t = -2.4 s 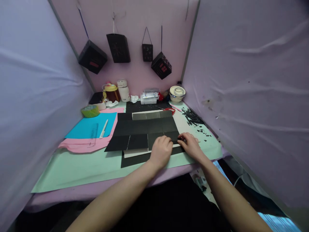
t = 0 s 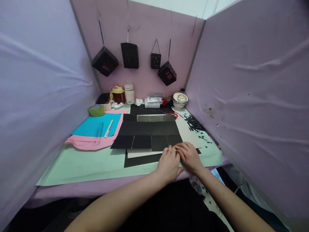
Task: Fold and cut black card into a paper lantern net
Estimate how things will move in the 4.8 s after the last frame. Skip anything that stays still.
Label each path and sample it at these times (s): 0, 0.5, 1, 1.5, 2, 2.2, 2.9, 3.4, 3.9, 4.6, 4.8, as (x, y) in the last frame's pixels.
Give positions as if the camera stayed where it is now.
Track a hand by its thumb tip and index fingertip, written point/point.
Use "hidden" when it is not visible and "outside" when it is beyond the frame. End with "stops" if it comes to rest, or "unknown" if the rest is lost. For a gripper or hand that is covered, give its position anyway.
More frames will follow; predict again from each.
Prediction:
left hand: (184, 169)/(178, 153) (185, 168)/(179, 153) (184, 168)/(180, 153) (185, 167)/(182, 152) (186, 167)/(182, 152) (185, 166)/(180, 152) (182, 165)/(178, 152) (182, 165)/(180, 152) (169, 153)/(170, 147) (163, 152)/(163, 146) (163, 153)/(163, 146)
right hand: (179, 150)/(174, 147) (181, 152)/(178, 147) (185, 153)/(183, 147) (186, 153)/(184, 147) (183, 154)/(180, 147) (184, 154)/(182, 147) (185, 153)/(182, 148) (183, 154)/(178, 147) (184, 155)/(177, 148) (180, 155)/(170, 148) (181, 156)/(170, 147)

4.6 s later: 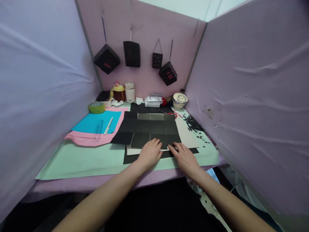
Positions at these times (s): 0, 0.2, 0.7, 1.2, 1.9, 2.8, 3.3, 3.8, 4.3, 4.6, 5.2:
left hand: (162, 151)/(162, 145) (162, 151)/(162, 144) (161, 151)/(162, 144) (162, 152)/(162, 145) (160, 152)/(160, 148) (160, 142)/(156, 145) (159, 143)/(155, 145) (159, 148)/(156, 148) (161, 147)/(159, 149) (161, 148)/(160, 150) (160, 145)/(158, 145)
right hand: (179, 154)/(169, 147) (179, 154)/(169, 146) (177, 152)/(168, 146) (177, 154)/(168, 146) (169, 150)/(167, 149) (169, 143)/(170, 146) (168, 143)/(170, 145) (169, 146)/(170, 147) (169, 146)/(169, 147) (167, 147)/(168, 149) (166, 144)/(168, 146)

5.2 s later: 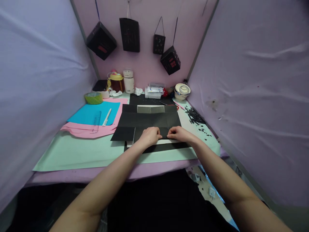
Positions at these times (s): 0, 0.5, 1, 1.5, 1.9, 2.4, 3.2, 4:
right hand: (167, 136)/(169, 138) (167, 137)/(170, 137) (167, 137)/(171, 137) (168, 135)/(170, 137) (169, 136)/(171, 138) (169, 137)/(171, 138) (169, 137)/(171, 137) (174, 135)/(173, 134)

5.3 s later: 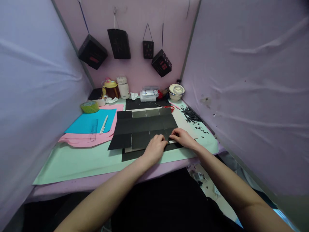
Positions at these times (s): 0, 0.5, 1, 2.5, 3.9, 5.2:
left hand: (167, 145)/(167, 145) (163, 145)/(165, 145) (164, 143)/(163, 145) (162, 139)/(160, 140) stops
right hand: (170, 136)/(172, 137) (168, 145)/(167, 143) (168, 140)/(168, 143) (167, 139)/(169, 141) (165, 141)/(170, 139) (165, 142)/(169, 138)

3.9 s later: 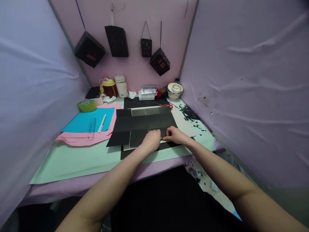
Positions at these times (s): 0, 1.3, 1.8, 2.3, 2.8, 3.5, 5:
left hand: (161, 137)/(159, 137) (159, 138)/(159, 137) (154, 138)/(151, 140) (154, 138)/(151, 140) (154, 139)/(151, 140) (154, 138)/(151, 140) (151, 139)/(150, 140)
right hand: (164, 139)/(168, 137) (163, 140)/(167, 136) (163, 140)/(167, 137) (160, 141)/(167, 137) (160, 141)/(166, 137) (158, 141)/(163, 141) (151, 142)/(163, 140)

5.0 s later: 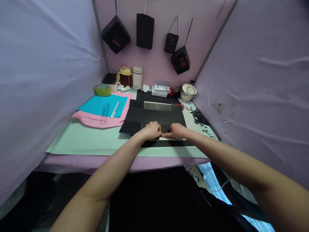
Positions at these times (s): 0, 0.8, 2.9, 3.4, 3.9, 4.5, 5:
left hand: (161, 133)/(159, 135) (158, 133)/(159, 132) (159, 132)/(160, 132) (158, 132)/(160, 133) (158, 132)/(160, 132) (161, 131)/(163, 133) (170, 145)/(172, 141)

